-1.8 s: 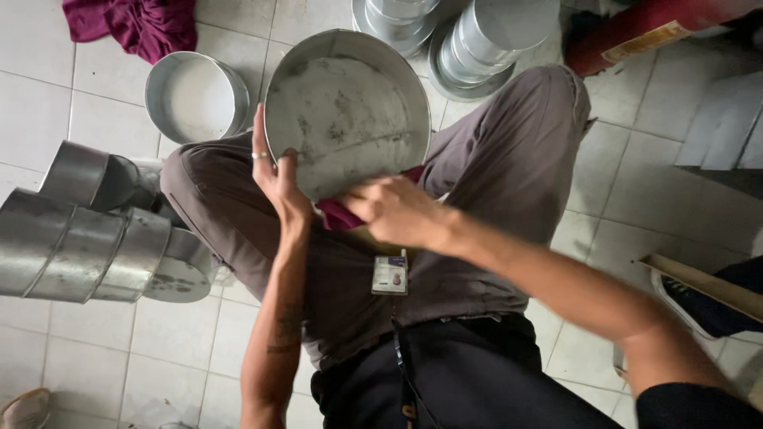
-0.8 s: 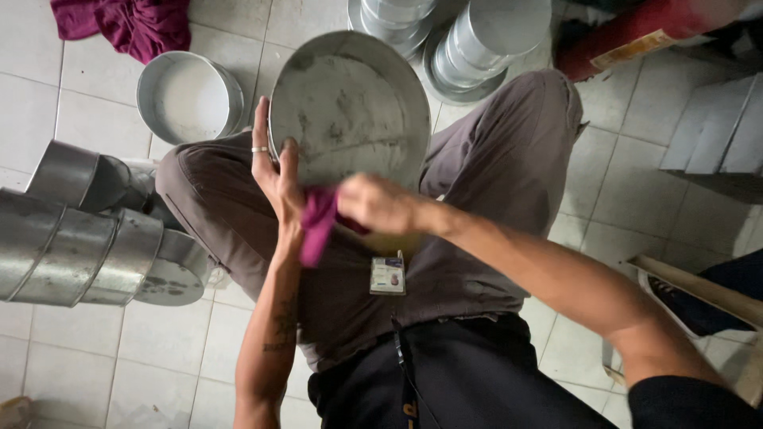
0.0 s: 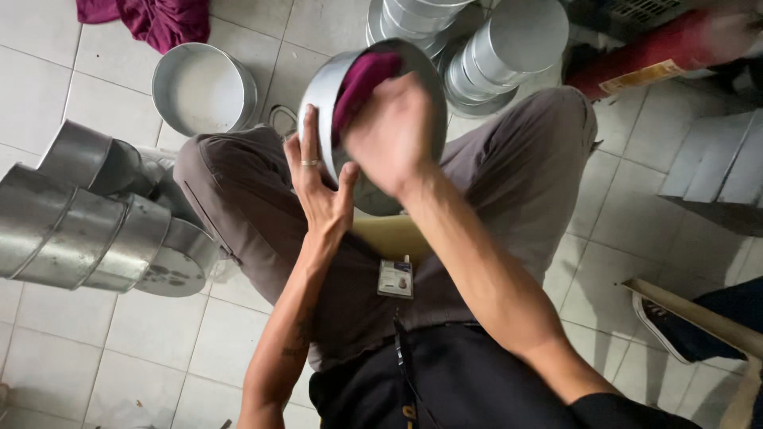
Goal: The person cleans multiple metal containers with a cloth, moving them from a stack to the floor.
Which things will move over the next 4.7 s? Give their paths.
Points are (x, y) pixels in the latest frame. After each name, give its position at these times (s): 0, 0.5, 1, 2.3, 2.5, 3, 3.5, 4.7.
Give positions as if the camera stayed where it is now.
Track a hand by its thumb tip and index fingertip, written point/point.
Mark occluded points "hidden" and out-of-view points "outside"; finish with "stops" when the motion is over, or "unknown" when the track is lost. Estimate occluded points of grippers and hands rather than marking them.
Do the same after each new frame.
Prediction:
round metal pan with dark smudges: (371, 124) (353, 124) (373, 80) (382, 76) (380, 99) (396, 120) (362, 102) (368, 106)
small magenta cloth: (361, 87) (384, 101) (378, 131) (371, 148) (360, 166) (413, 139) (498, 103) (380, 45)
left hand: (352, 178)/(305, 121) (377, 187)/(320, 137) (334, 136)/(276, 63) (346, 131)/(294, 58) (352, 122)/(313, 60) (374, 197)/(326, 126) (357, 184)/(298, 114) (361, 176)/(316, 100)
right hand: (382, 93)/(364, 78) (381, 83)/(393, 88) (363, 170)/(380, 181) (351, 179)/(367, 193) (347, 216)/(368, 220) (406, 115)/(406, 106) (470, 137)/(468, 138) (400, 91)/(368, 46)

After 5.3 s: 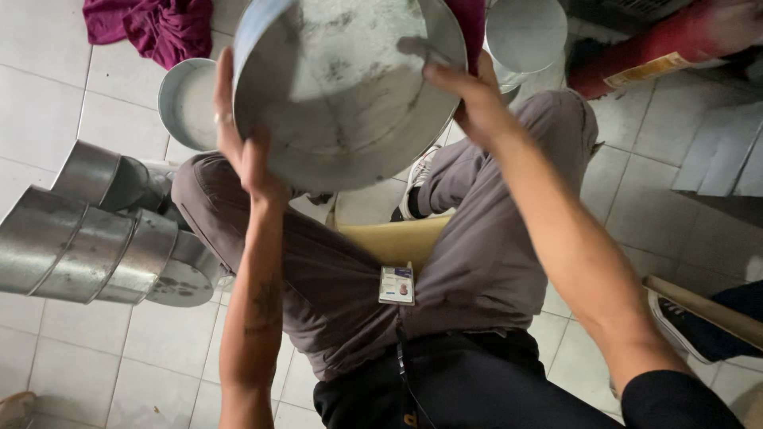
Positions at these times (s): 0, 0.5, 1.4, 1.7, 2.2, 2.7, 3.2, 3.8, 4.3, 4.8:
round metal pan with dark smudges: (349, 83) (334, 111) (331, 97) (322, 92) (306, 84) (342, 99) (338, 88) (353, 102) (323, 92) (362, 86)
small magenta cloth: (469, 33) (375, 136) (319, 106) (292, 87) (376, 115) (389, 61) (400, 138) (404, 135) (373, 116) (370, 101)
left hand: (259, 135)/(217, 69) (310, 106)/(317, 117) (327, 145)/(317, 117) (297, 133)/(301, 139) (274, 145)/(284, 127) (317, 150)/(321, 174) (361, 140)/(362, 145) (354, 135)/(342, 115) (298, 134)/(291, 119) (289, 125)/(287, 117)
right hand: (438, 78)/(452, 50) (351, 180)/(388, 113) (329, 80)/(325, 57) (287, 129)/(277, 117) (383, 89)/(373, 81) (387, 56)/(390, 51) (437, 116)/(419, 126) (396, 118)/(401, 126) (359, 105)/(368, 111) (364, 93)/(371, 99)

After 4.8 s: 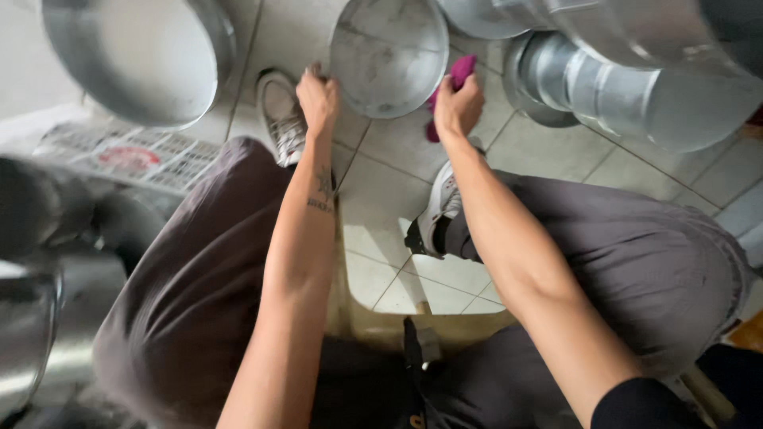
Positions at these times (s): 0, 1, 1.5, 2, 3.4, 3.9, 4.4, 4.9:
shiny oval metal pan: (134, 50) (231, 74) (494, 369) outside outside hidden hidden outside
small magenta cloth: (451, 91) (358, 71) (638, 238) (583, 328) (642, 329) (579, 389) (592, 304) (620, 354)
left hand: (324, 84)/(323, 64) (276, 50)/(267, 46) (430, 157)/(429, 169) (555, 288)/(553, 295) (540, 310)/(517, 313) (518, 349)/(540, 310) (516, 375)/(503, 335) (529, 338)/(489, 342)
right hand: (447, 77)/(451, 86) (375, 56)/(366, 53) outside/(720, 208) (595, 366)/(585, 297) (610, 368)/(596, 355) (548, 397)/(623, 374) (679, 319)/(670, 257) (652, 409)/(623, 320)

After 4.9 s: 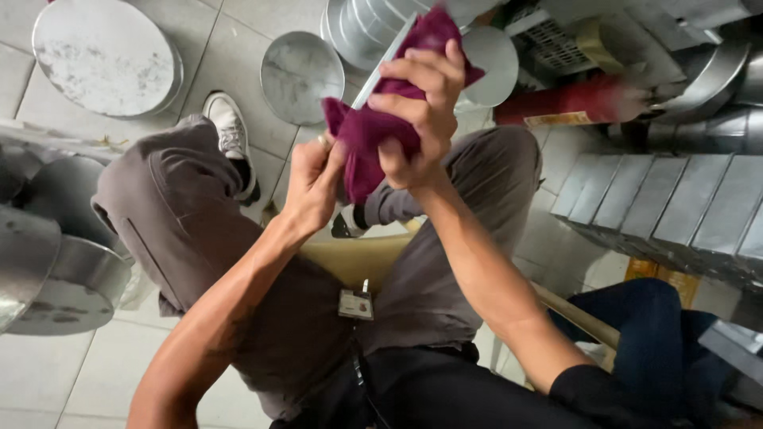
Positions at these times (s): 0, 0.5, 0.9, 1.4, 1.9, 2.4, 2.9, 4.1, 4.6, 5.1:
shiny oval metal pan: (391, 102) (404, 124) (370, 112) (374, 128) (388, 137) (379, 129) (362, 116) (372, 129) (376, 128) (401, 109)
small magenta cloth: (387, 119) (467, 83) (370, 145) (374, 119) (444, 94) (401, 84) (373, 72) (402, 79) (436, 55) (440, 89)
left hand: (351, 148)/(338, 179) (351, 167)/(382, 131) (363, 161)/(359, 159) (353, 147)/(355, 148) (349, 153)/(366, 150) (350, 140)/(341, 166) (327, 136)/(322, 164) (331, 142)/(337, 155) (327, 141)/(317, 173) (336, 161)/(328, 192)
right hand: (405, 134)/(390, 110) (464, 83)/(453, 64) (387, 156)/(368, 122) (417, 105)/(394, 86) (454, 88)/(444, 81) (427, 90)/(408, 64) (402, 78)/(396, 37) (413, 111)/(370, 89) (465, 70)/(428, 47) (456, 86)/(431, 72)

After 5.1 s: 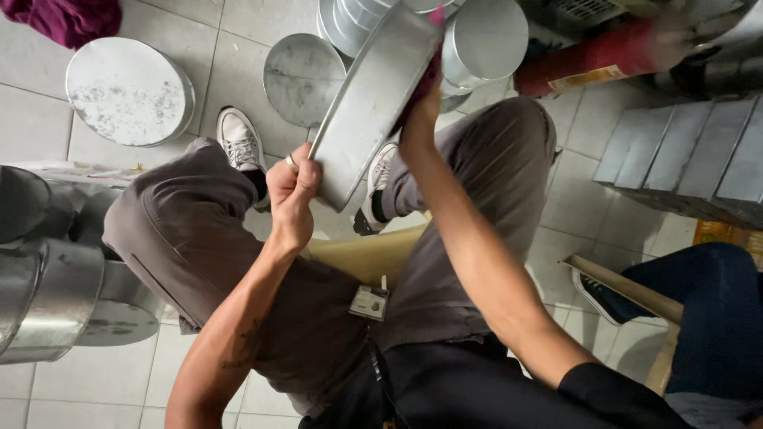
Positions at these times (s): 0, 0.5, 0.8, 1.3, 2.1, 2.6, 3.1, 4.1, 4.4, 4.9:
shiny oval metal pan: (373, 105) (372, 147) (354, 141) (357, 136) (348, 154) (329, 156) (320, 159) (321, 161) (326, 157) (327, 166)
small magenta cloth: (427, 72) (425, 82) (361, 113) (374, 63) (410, 90) (371, 146) (360, 149) (366, 160) (357, 152) (352, 161)
left hand: (312, 169)/(313, 200) (337, 168)/(347, 159) (324, 168)/(326, 181) (317, 147)/(312, 178) (263, 153)/(245, 191) (294, 127)/(278, 172) (289, 131)/(277, 174) (285, 131)/(269, 174) (305, 139)/(306, 148) (328, 140)/(323, 165)
right hand: (443, 66)/(416, 55) (435, 101)/(429, 78) (373, 141)/(346, 113) (402, 69)/(377, 54) (402, 65)/(409, 94) (374, 126)/(381, 149) (368, 130)/(372, 150) (377, 137)/(380, 158) (370, 129)/(361, 147) (364, 137)/(358, 154)

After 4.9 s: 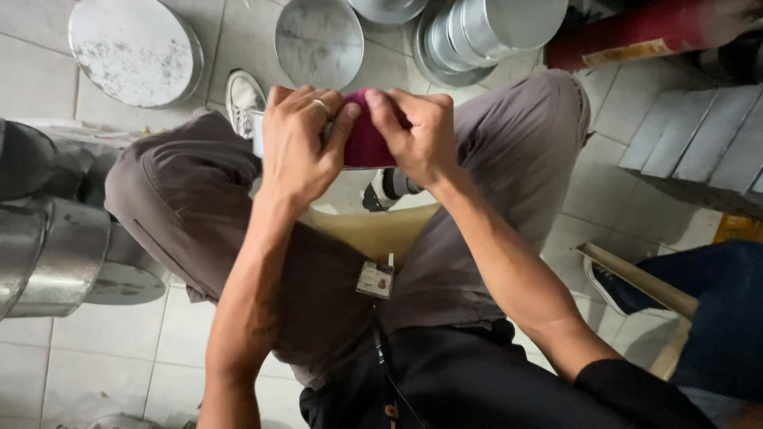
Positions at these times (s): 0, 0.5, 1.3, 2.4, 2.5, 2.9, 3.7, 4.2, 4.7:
shiny oval metal pan: (340, 135) (342, 130) (363, 80) (370, 89) (367, 88) (358, 89) (338, 79) (325, 74) (308, 68)
small magenta cloth: (367, 131) (395, 115) (392, 146) (337, 57) (346, 29) (334, 33) (308, 146) (279, 129) (281, 140)
left hand: (342, 105)/(336, 134) (307, 98)/(309, 120) (288, 100)/(278, 31) (279, 104)/(267, 27) (283, 108)/(268, 27) (274, 114)/(253, 30) (249, 111)/(209, 34) (243, 107)/(195, 41) (232, 99)/(182, 30)
right hand: (382, 104)/(374, 123) (421, 92)/(409, 125) (400, 160)/(418, 174) (342, 123)/(296, 98) (358, 83)/(311, 45) (363, 57)/(317, 42) (322, 177)/(326, 186) (291, 199)/(292, 193) (291, 181)/(302, 197)

